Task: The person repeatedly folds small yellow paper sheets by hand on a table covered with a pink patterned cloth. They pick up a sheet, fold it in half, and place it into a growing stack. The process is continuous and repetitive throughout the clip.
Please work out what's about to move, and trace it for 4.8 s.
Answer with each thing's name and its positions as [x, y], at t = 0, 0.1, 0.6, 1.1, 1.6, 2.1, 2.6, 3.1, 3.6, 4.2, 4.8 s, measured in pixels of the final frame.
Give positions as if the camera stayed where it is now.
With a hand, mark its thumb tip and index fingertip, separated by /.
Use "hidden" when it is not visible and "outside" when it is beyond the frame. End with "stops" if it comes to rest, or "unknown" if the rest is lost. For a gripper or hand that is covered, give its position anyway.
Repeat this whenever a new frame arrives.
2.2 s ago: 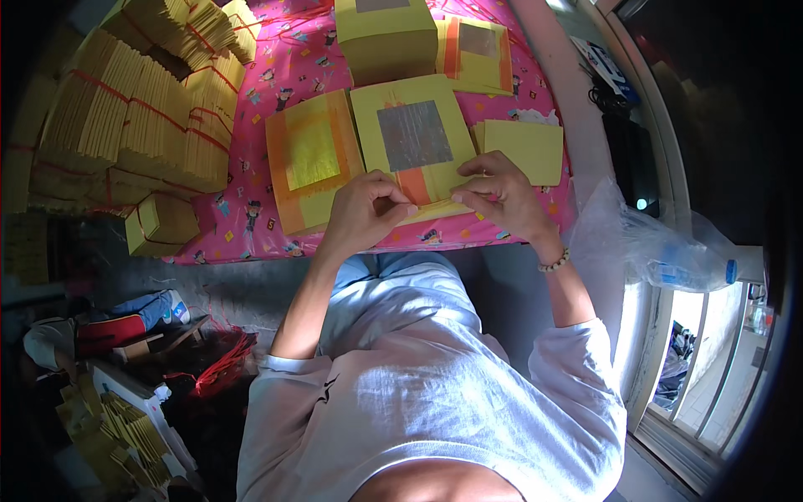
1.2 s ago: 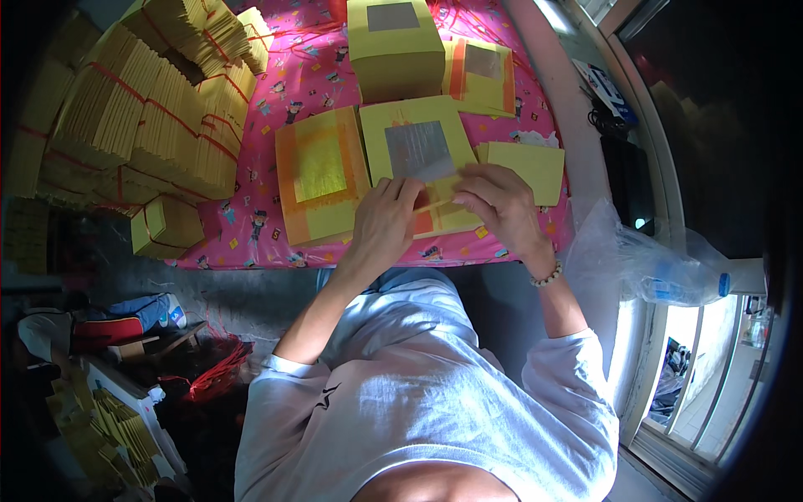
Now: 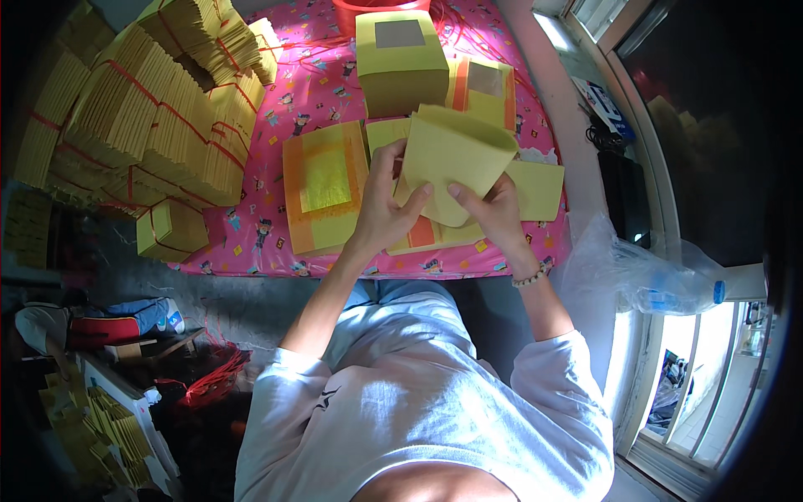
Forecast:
yellow paper sheet with silver foil square: [454, 161] [457, 158] [454, 163] [451, 166] [452, 169] [470, 170] [470, 185] [456, 179] [442, 170] [443, 178] [437, 195]
left hand: [429, 189]/[415, 144] [435, 185]/[425, 143] [432, 150]/[440, 146] [432, 149]/[440, 148] [435, 152]/[439, 150] [443, 176]/[434, 159] [442, 183]/[433, 163] [439, 169]/[433, 147] [426, 157]/[426, 147] [424, 170]/[420, 146] [414, 189]/[412, 165]
right hand: [451, 191]/[455, 161] [456, 178]/[461, 154] [470, 152]/[462, 142] [465, 153]/[460, 144] [467, 156]/[459, 147] [479, 173]/[470, 162] [472, 191]/[468, 178] [474, 166]/[467, 157] [457, 147]/[448, 149] [463, 156]/[450, 152] [465, 165]/[459, 155]

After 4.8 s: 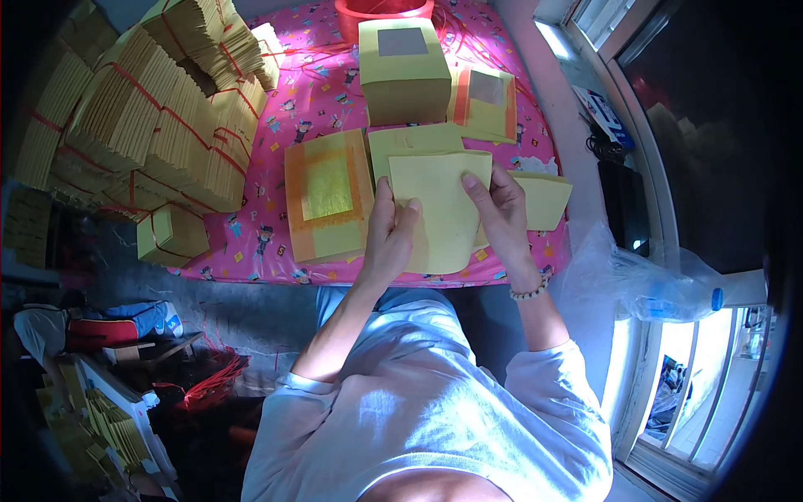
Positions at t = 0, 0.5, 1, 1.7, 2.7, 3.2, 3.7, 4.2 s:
yellow paper sheet with silver foil square: [439, 205] [437, 217] [433, 210] [441, 200] [528, 236] [527, 198] stops
left hand: [417, 199]/[414, 175] [413, 203]/[411, 177] [410, 198]/[408, 174] [413, 188]/[410, 166] [513, 220]/[512, 198] [502, 184]/[508, 159] [493, 182]/[497, 169] [493, 183]/[496, 172]
right hand: [468, 176]/[461, 165] [460, 197]/[453, 186] [451, 213]/[442, 210] [457, 238]/[451, 231] [550, 235]/[544, 227] [542, 208]/[542, 208] stops

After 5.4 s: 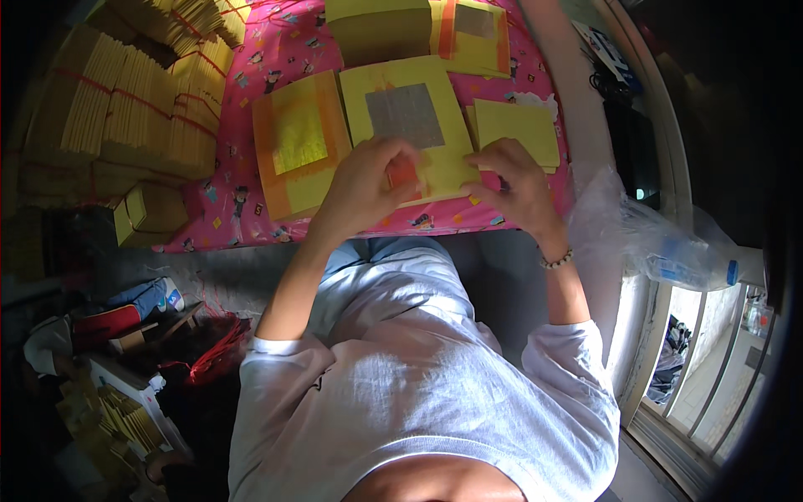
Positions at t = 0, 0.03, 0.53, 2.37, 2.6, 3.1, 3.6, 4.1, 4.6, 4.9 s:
yellow paper sheet with silver foil square: [404, 125] [404, 125] [402, 130] [437, 120] [440, 118] [443, 113] [447, 119] [455, 116] [469, 135] [460, 131]
left hand: [417, 182]/[414, 159] [410, 192]/[407, 167] [398, 203]/[394, 191] [392, 162]/[396, 143] [401, 152]/[377, 107] [422, 128]/[417, 90] [429, 108]/[432, 92] [433, 106]/[432, 85] [439, 135]/[435, 115] [435, 123]/[432, 101]
right hand: [476, 180]/[482, 154] [467, 188]/[470, 161] [452, 195]/[451, 180] [435, 170]/[456, 96] [427, 178]/[433, 120] [445, 126]/[449, 103] [454, 118]/[452, 104] [453, 131]/[460, 103] [472, 143]/[470, 121] [470, 125]/[465, 115]

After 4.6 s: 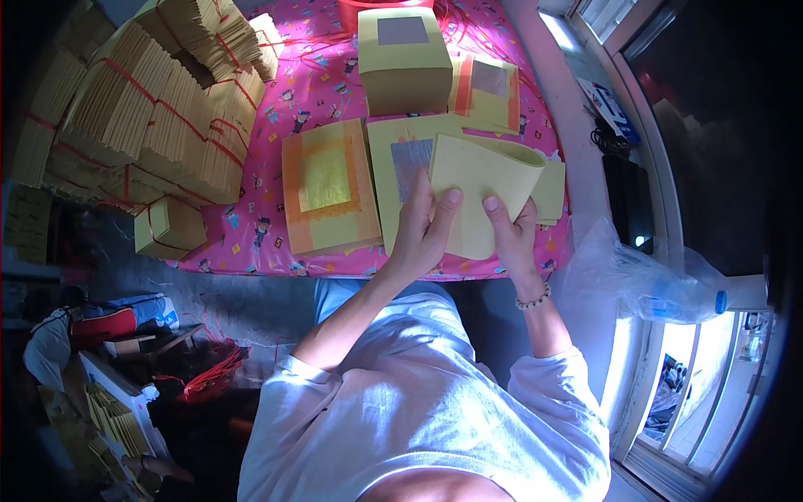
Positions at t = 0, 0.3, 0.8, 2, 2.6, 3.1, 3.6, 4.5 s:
yellow paper sheet with silver foil square: [482, 191] [474, 187] [460, 178] [455, 198] [447, 201] [446, 191] [454, 200] [530, 185]
left hand: [457, 190]/[454, 172] [454, 178]/[452, 159] [447, 154]/[450, 152] [435, 183]/[436, 166] [432, 183]/[434, 162] [433, 177]/[433, 156] [437, 188]/[438, 171] [509, 168]/[499, 143]
right hand: [485, 198]/[484, 178] [484, 182]/[479, 172] [475, 154]/[467, 151] [494, 167]/[485, 166] [471, 205]/[463, 203] [466, 228]/[458, 219] [485, 219]/[478, 212] [555, 199]/[561, 198]

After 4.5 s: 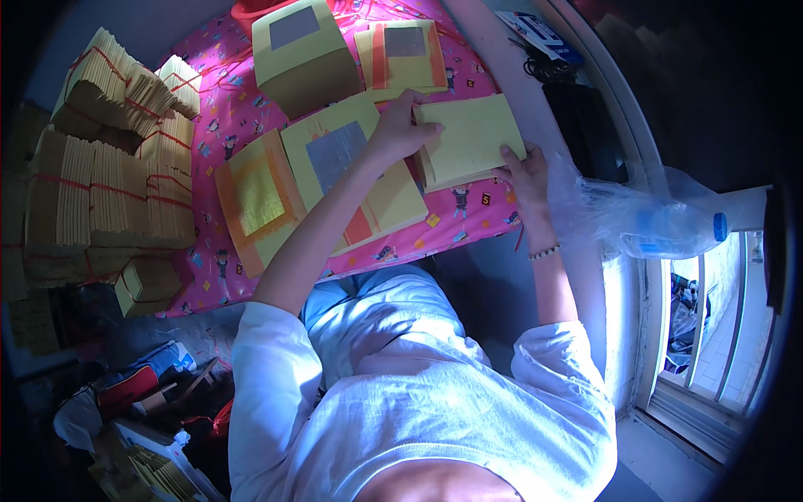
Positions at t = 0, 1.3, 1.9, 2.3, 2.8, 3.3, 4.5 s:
left hand: [439, 129]/[425, 106] [439, 148]/[438, 121] [471, 143]/[443, 121] [471, 146]/[445, 122] [472, 145]/[445, 122] [469, 126]/[451, 97] [353, 238]/[346, 236]
right hand: [503, 147]/[511, 144] [490, 181]/[505, 164] [493, 178]/[501, 168] [493, 177]/[499, 163] [494, 176]/[502, 164] [494, 187]/[514, 161] [391, 227]/[385, 216]

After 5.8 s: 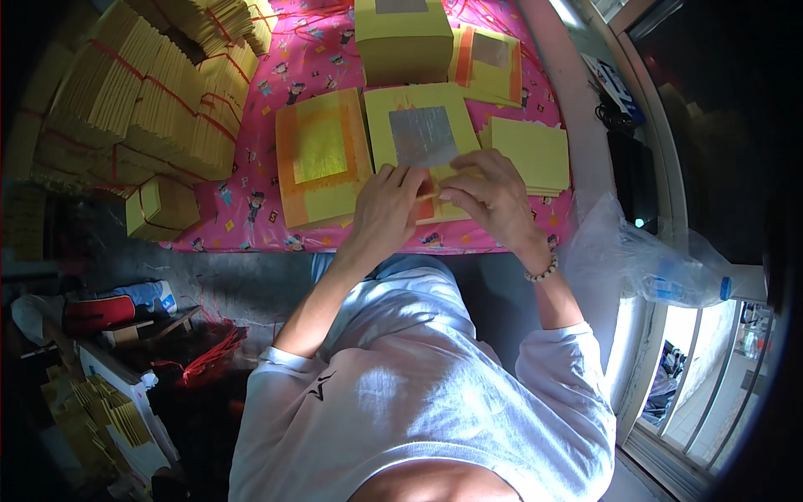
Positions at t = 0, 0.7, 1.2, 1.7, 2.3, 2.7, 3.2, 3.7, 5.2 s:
yellow paper sheet with silver foil square: [423, 141] [458, 149] [456, 142] [456, 147] [460, 147] [469, 143] [477, 163] [470, 164] [442, 179]
left hand: [421, 197]/[423, 184] [418, 175]/[407, 145] [428, 162]/[426, 126] [443, 148]/[450, 117] [450, 135]/[456, 127] [458, 135]/[456, 115] [457, 163]/[452, 131] [455, 161]/[448, 133] [427, 174]/[424, 149]
right hand: [452, 197]/[452, 178] [445, 201]/[455, 145] [448, 171]/[455, 138] [463, 138]/[463, 124] [474, 135]/[468, 124] [487, 138]/[481, 123] [477, 175]/[480, 151] [478, 168]/[475, 151] [480, 150]/[472, 141]

